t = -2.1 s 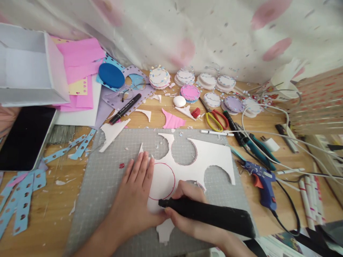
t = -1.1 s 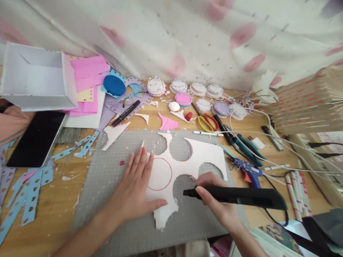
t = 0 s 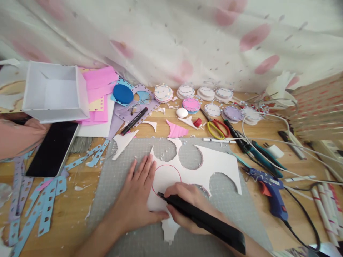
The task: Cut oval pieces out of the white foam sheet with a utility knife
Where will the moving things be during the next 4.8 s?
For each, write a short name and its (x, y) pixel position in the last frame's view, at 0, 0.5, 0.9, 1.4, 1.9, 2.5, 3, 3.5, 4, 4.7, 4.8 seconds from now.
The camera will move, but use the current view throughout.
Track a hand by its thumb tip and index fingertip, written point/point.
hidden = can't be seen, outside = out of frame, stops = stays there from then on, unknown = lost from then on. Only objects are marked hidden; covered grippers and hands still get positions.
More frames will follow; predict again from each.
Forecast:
black utility knife: (203, 218) (198, 235) (204, 232) (216, 225) (244, 196) (207, 218) (206, 226) (232, 196) (199, 213) (193, 229) (203, 226)
right hand: (173, 208)/(165, 202) (171, 213)/(166, 215) (172, 213)/(168, 214) (181, 214)/(178, 217) (202, 187)/(203, 181) (178, 201)/(175, 197) (178, 208)/(175, 210) (192, 193)/(191, 190) (170, 193)/(171, 191) (170, 204)/(167, 205) (179, 203)/(176, 202)

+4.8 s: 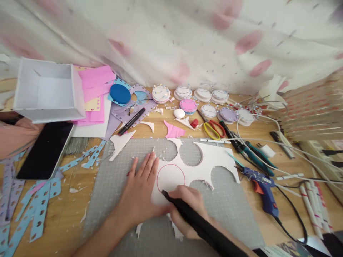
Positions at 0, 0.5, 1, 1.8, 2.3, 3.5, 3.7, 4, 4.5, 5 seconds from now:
black utility knife: (199, 225) (269, 220) (228, 185) (212, 184) (209, 182) (214, 187) (216, 180) (225, 171) (221, 167) (223, 174)
white foam sheet with cutouts: (188, 171) (184, 175) (187, 179) (181, 169) (180, 169) (181, 173) (184, 174) (186, 174) (186, 178) (182, 178)
left hand: (165, 199)/(159, 160) (166, 219)/(168, 175) (172, 170)/(168, 177) (161, 167)/(154, 182) (162, 167)/(154, 182) (171, 170)/(163, 186) (166, 167)/(158, 182) (171, 168)/(164, 182) (176, 209)/(170, 180) (174, 238)/(181, 196)
right hand: (176, 204)/(173, 202) (230, 189)/(231, 179) (201, 175)/(197, 169) (189, 173)/(181, 169) (188, 171)/(181, 168) (190, 176)/(184, 173) (193, 174)/(186, 171) (202, 167)/(197, 163) (203, 162)/(198, 158) (201, 165)/(198, 158)

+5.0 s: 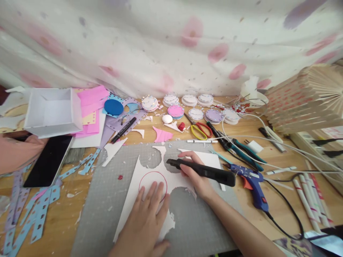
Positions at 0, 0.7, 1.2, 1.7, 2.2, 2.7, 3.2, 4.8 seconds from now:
black utility knife: (202, 170) (189, 171) (187, 173) (188, 175) (189, 174) (200, 158) (185, 161) (188, 161)
white foam sheet with cutouts: (171, 179) (170, 181) (173, 186) (173, 187) (174, 188) (173, 182) (173, 183) (171, 180)
left hand: (163, 238)/(169, 196) (187, 207)/(185, 194) (185, 212)/(187, 189) (184, 211)/(185, 191) (187, 214)/(184, 196) (181, 211)/(184, 189) (185, 209)/(184, 191) (174, 207)/(183, 188)
right hand: (182, 164)/(180, 158) (172, 171)/(165, 166) (169, 171)/(161, 169) (169, 173)/(160, 170) (171, 173)/(161, 170) (180, 161)/(175, 154) (161, 164)/(161, 164) (163, 160)/(166, 159)

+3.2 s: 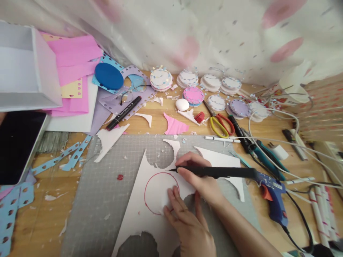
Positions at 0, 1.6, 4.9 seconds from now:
black utility knife: (215, 172) (220, 173) (202, 172)
left hand: (196, 215)/(195, 195) (185, 216)/(195, 193) unknown
right hand: (177, 169)/(177, 168) (184, 167)/(185, 163) (168, 173)/(179, 162)

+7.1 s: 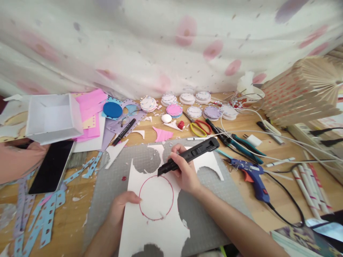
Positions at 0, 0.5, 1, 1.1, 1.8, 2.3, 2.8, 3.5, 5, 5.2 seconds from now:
black utility knife: (189, 155) (233, 164) (243, 175) (231, 178) (205, 197) (181, 202) (175, 199) (183, 203) hidden (195, 198)
white foam sheet with cutouts: hidden hidden (118, 149) (120, 149) (152, 154) (153, 151) stops
right hand: (170, 152)/(174, 156) (202, 154)/(202, 153) (201, 163)/(205, 155) (195, 166)/(198, 156) (173, 182)/(173, 172) (160, 187)/(157, 179) (159, 188)/(156, 184) (161, 191)/(160, 191) unknown

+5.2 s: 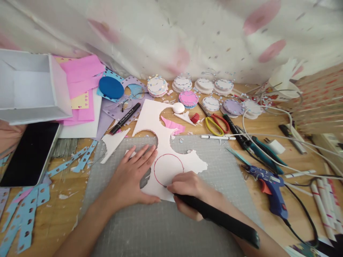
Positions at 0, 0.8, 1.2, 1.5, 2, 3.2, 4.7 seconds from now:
black utility knife: (213, 215) (201, 200) (200, 219) (201, 211) (213, 211) (201, 238) (198, 213)
left hand: (158, 200)/(159, 153) (163, 207)/(158, 155) (163, 207)/(158, 155) (162, 207)/(158, 154) (162, 207)/(158, 154) (165, 234)/(169, 222) (165, 207)/(159, 158)
right hand: (178, 201)/(174, 203) (171, 199)/(165, 191) (165, 204)/(160, 201) (168, 200)/(162, 203) (180, 202)/(178, 207) (236, 254)/(206, 223) (207, 221)/(184, 200)

